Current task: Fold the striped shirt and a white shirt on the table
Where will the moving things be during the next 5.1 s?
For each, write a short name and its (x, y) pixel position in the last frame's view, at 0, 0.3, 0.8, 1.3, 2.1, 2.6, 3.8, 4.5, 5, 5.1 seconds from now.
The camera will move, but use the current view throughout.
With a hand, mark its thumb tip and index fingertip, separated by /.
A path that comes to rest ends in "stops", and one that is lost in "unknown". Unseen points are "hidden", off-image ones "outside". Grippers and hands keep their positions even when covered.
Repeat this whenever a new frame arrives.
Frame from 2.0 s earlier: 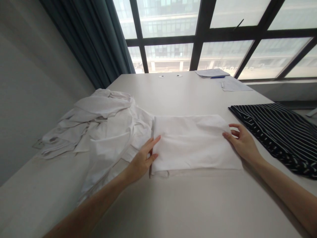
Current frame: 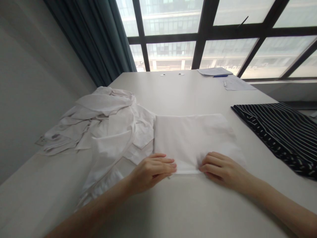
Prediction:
folded white shirt: (195, 141) (195, 141) (195, 142) (195, 141) (194, 142) (195, 142) (195, 143) (197, 152) stops
left hand: (170, 173)/(178, 172) (165, 165)/(174, 163) (154, 179)/(179, 166) (168, 174)/(177, 166) (168, 175)/(173, 175) (168, 175)/(183, 177) (172, 179)/(181, 176) (169, 188)/(180, 192) (180, 184)/(188, 160) (180, 192)/(188, 163)
right hand: (204, 171)/(203, 174) (206, 168)/(202, 170) (205, 171)/(200, 172) (204, 173)/(196, 166) (209, 166)/(198, 163) (213, 171)/(202, 175) (245, 175)/(240, 176) (235, 169)/(247, 180) (205, 185)/(194, 153) (207, 189)/(195, 156)

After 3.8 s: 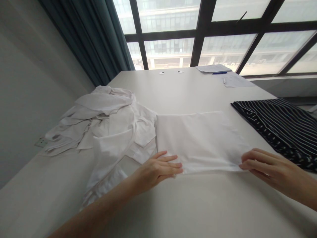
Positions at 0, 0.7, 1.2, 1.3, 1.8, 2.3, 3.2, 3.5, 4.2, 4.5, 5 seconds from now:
folded white shirt: (197, 140) (199, 148) (198, 149) (198, 150) (202, 164) (200, 163) stops
left hand: (175, 176)/(184, 172) (173, 184)/(184, 187) (182, 181)/(190, 157) (183, 188)/(190, 159) (188, 193)/(192, 169) (151, 136)/(164, 127) (155, 129)/(161, 129) (150, 130)/(158, 125) (174, 146)/(178, 132) (172, 150)/(179, 137) (162, 136)/(165, 127)
right hand: (246, 169)/(241, 171) (236, 164)/(249, 174) (207, 180)/(196, 150) (209, 184)/(196, 152) (211, 140)/(202, 140) (195, 134)/(188, 128) (201, 129)/(198, 120) (193, 141)/(183, 131) (193, 142)/(183, 133) (197, 141)/(189, 129) (214, 130)/(212, 121)

